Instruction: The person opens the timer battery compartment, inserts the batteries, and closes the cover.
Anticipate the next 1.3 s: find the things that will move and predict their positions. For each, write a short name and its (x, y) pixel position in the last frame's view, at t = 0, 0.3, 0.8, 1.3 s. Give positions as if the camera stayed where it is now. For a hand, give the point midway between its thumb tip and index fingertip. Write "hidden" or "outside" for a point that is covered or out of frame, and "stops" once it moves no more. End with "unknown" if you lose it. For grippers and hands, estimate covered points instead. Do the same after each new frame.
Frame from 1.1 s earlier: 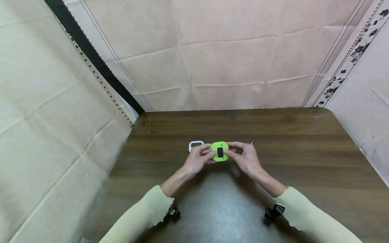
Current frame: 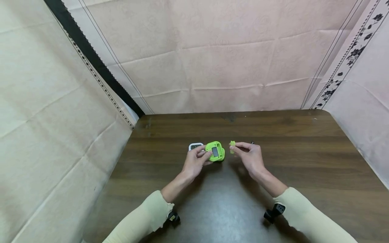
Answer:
green battery cover: (232, 146) (234, 161) (241, 164) (242, 164)
right hand: (229, 146) (231, 157) (237, 160) (251, 143)

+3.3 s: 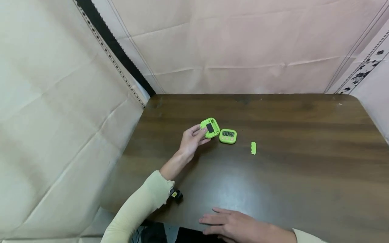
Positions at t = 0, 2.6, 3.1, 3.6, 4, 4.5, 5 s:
green digital timer: (210, 128) (215, 130) (215, 131) (215, 129) (219, 127) (221, 127) (227, 130)
small black battery: hidden hidden hidden hidden (217, 168) (238, 138) (236, 130)
left hand: (206, 128) (211, 130) (211, 130) (211, 128) (215, 127) (217, 127) (224, 130)

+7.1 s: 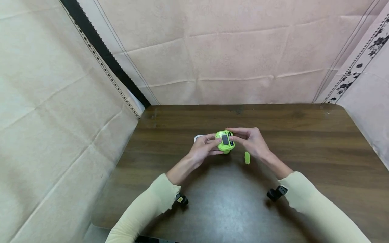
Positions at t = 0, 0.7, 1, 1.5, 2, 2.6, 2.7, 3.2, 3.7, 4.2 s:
green battery cover: (247, 158) (249, 156) (249, 155) (253, 152) (247, 145) (234, 143) stops
right hand: (226, 134) (245, 158) (247, 154) (247, 154) (247, 143) (234, 140) (233, 140) (233, 141) (232, 139) (230, 145)

